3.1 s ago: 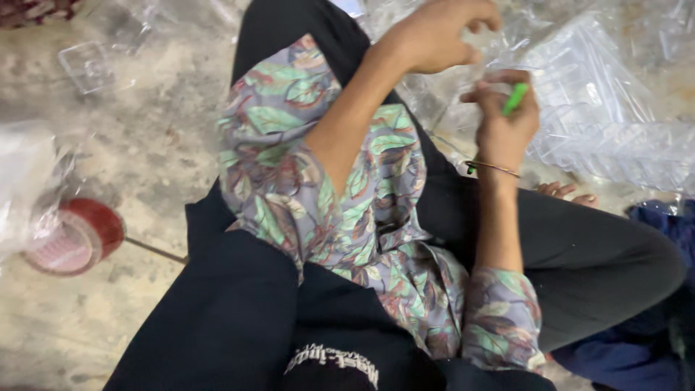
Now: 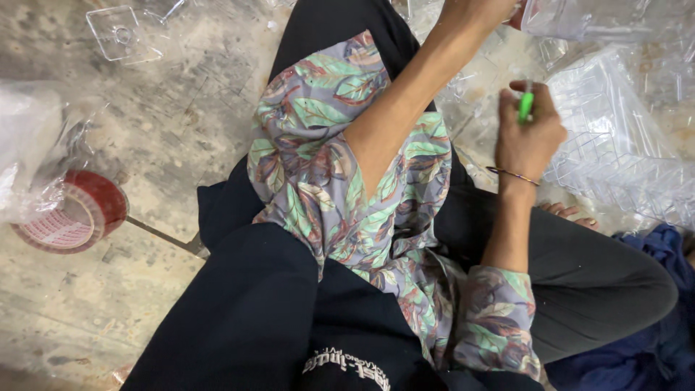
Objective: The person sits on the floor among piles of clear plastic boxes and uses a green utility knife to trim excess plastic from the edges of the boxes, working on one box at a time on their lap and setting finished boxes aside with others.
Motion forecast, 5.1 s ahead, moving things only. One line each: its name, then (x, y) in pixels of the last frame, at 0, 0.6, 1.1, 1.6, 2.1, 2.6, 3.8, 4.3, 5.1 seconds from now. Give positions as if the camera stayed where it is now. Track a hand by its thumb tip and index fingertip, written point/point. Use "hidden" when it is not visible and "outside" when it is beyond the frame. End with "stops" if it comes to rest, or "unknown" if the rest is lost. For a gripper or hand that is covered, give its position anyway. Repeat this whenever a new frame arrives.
green utility knife: (526, 105) (577, 144) (625, 156) (632, 162) (610, 157) (602, 158) (625, 265) (510, 267) (511, 233)
stack of clear plastic boxes: hidden hidden hidden (645, 53) (637, 73) (631, 71) (657, 199) (575, 182) (575, 182)
clear plastic box: hidden hidden hidden hidden hidden (555, 97) (483, 188) (491, 231) (482, 192)
right hand: (506, 92)/(516, 85) (575, 100)/(577, 101) (664, 107)/(644, 116) outside/(654, 96) (637, 126)/(647, 80) (654, 117)/(619, 119) (680, 273)/(654, 213) (537, 244)/(497, 204) (508, 225)/(518, 223)

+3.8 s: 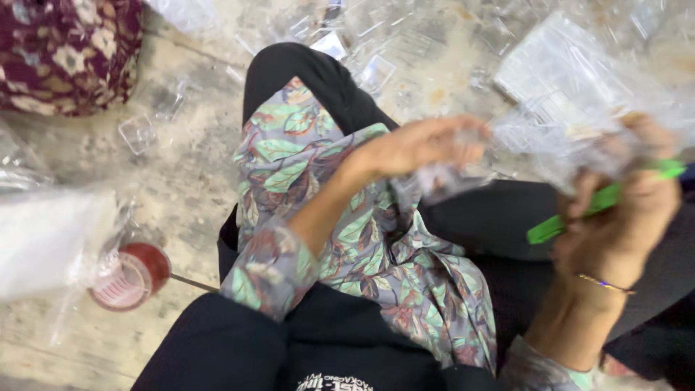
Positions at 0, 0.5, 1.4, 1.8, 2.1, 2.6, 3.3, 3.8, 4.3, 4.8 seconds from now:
green utility knife: (603, 200) (503, 238) (488, 203) (489, 200) (490, 200) (489, 200) (493, 198) (484, 202) (483, 201) (456, 200)
stack of clear plastic boxes: (608, 125) (529, 140) stops
clear plastic box: (451, 168) (463, 205) (449, 172) (451, 174) (451, 174) (449, 174) (451, 176) (448, 179) (450, 175) (442, 182)
left hand: (474, 161)/(492, 137) (460, 180)/(485, 130) (454, 142)/(468, 138) (454, 142)/(469, 139) (457, 142)/(470, 145) (458, 145)/(467, 152) (459, 143)/(468, 150) (462, 145)/(471, 152) (463, 144)/(468, 156) (458, 156)/(462, 155)
right hand: (646, 188)/(619, 140) (514, 205)/(474, 181) (482, 196)/(494, 192) (483, 195)/(498, 193) (485, 194)/(499, 194) (485, 197)/(496, 194) (491, 195)/(503, 193) (486, 201)/(491, 200) (480, 197)/(484, 205) (461, 205)/(466, 203)

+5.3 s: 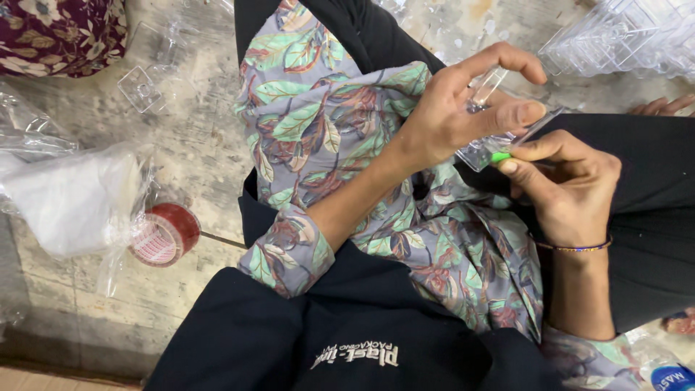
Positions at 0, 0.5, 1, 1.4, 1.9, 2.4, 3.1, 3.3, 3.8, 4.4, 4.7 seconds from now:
green utility knife: (503, 159) (523, 175) (520, 174) (520, 174) (510, 167) (511, 166) (491, 180) (479, 179) (446, 188) (563, 188) (531, 178)
left hand: (522, 109)/(527, 87) (529, 99)/(534, 84) (524, 94)/(533, 85) (522, 92)/(531, 83) (522, 93)/(529, 85) (521, 97)/(525, 85) (522, 104)/(524, 93) (519, 96)/(525, 91) (505, 80)/(517, 75) (508, 81)/(523, 77) (512, 86)/(528, 81)
right hand: (506, 162)/(515, 159) (516, 181)/(531, 166) (507, 177)/(523, 163) (509, 175)/(524, 167) (512, 165)/(521, 181) (511, 163)/(518, 177) (499, 174)/(515, 159) (490, 171)/(502, 158) (443, 198)/(454, 182) (574, 186)/(578, 183) (534, 178)/(539, 171)

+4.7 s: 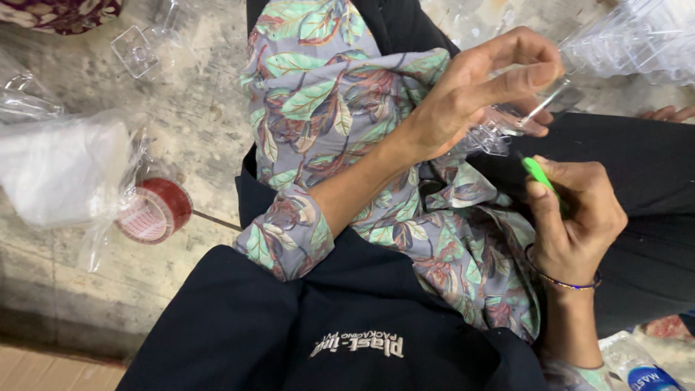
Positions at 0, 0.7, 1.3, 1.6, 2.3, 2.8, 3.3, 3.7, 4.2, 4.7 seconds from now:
green utility knife: (539, 176) (525, 179) (520, 173) (514, 172) (519, 177) (515, 188) (508, 180) (507, 175) (507, 168) (537, 167)
clear plastic box: (519, 106) (523, 111) (515, 109) (515, 111) (525, 127) (525, 128) (520, 126) (518, 125) (518, 126) (523, 118)
left hand: (536, 79)/(548, 76) (538, 85)/(550, 82) (542, 89)/(545, 88) (539, 88)/(545, 86) (541, 117)/(563, 103) (544, 119)/(569, 100) (537, 116)/(562, 102) (537, 117)/(554, 107) (538, 114)/(552, 108) (530, 79)/(549, 82)
right hand: (541, 176)/(547, 170) (525, 174)/(536, 178) (524, 172)/(532, 174) (520, 172)/(528, 176) (517, 177)/(526, 174) (518, 186)/(522, 183) (512, 182)/(517, 182) (507, 176)/(516, 174) (506, 171)/(519, 172) (551, 163)/(550, 167)

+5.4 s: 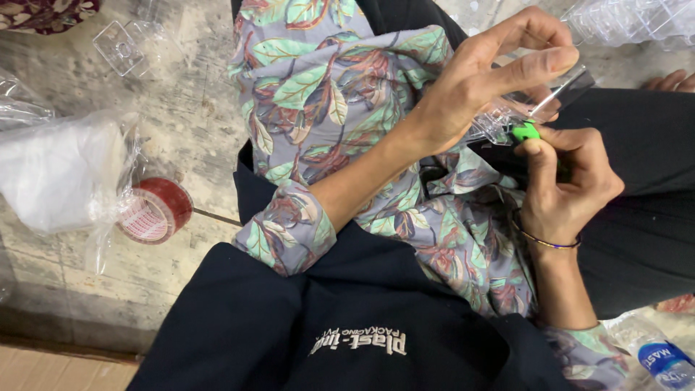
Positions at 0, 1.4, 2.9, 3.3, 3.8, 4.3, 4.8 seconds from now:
green utility knife: (528, 134) (530, 136) (485, 179) (486, 126) (511, 126) (481, 156) (464, 165)
clear plastic box: (528, 95) (534, 100) (507, 102) (488, 79) (489, 96) (514, 125) (501, 144)
left hand: (556, 67)/(562, 65) (560, 73)/(576, 63) (523, 91)/(554, 61) (513, 40)/(527, 25) (499, 61)/(515, 22) (525, 145)/(549, 70) (512, 165)/(524, 108)
right hand: (541, 133)/(540, 145) (542, 134)/(546, 146) (498, 174)/(487, 180) (469, 128)/(479, 94) (511, 139)/(509, 113) (484, 159)/(470, 155) (466, 174)/(446, 182)

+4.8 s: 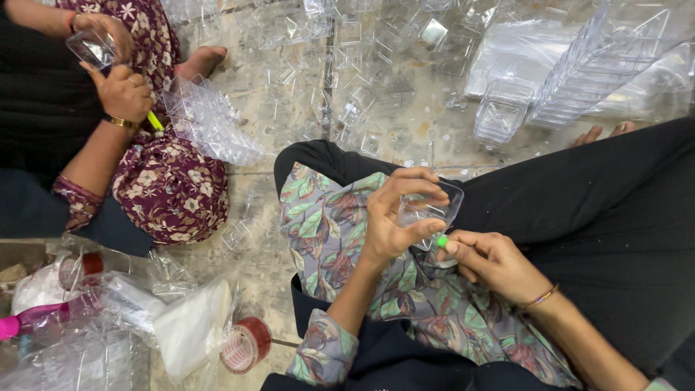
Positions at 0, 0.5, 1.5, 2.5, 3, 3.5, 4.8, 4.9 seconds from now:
green utility knife: (444, 241) (459, 242) (471, 240) (521, 210) (473, 232) (591, 226) (535, 193) (523, 191)
clear plastic box: (430, 212) (433, 206) (416, 195) (459, 193) (434, 224) (439, 99) (385, 75) (362, 88)
left hand: (443, 223)/(434, 187) (451, 222)/(436, 184) (416, 188)/(410, 160) (390, 211)/(381, 162) (428, 261)/(437, 183) (442, 144)/(431, 62) (395, 95)/(380, 54) (382, 105)/(362, 69)
right hand: (444, 246)/(441, 259) (433, 246)/(444, 234) (444, 235)/(466, 251) (484, 195)/(480, 199) (455, 230)/(451, 219) (561, 193)/(545, 191) (507, 181)/(500, 180) (498, 183)/(493, 181)

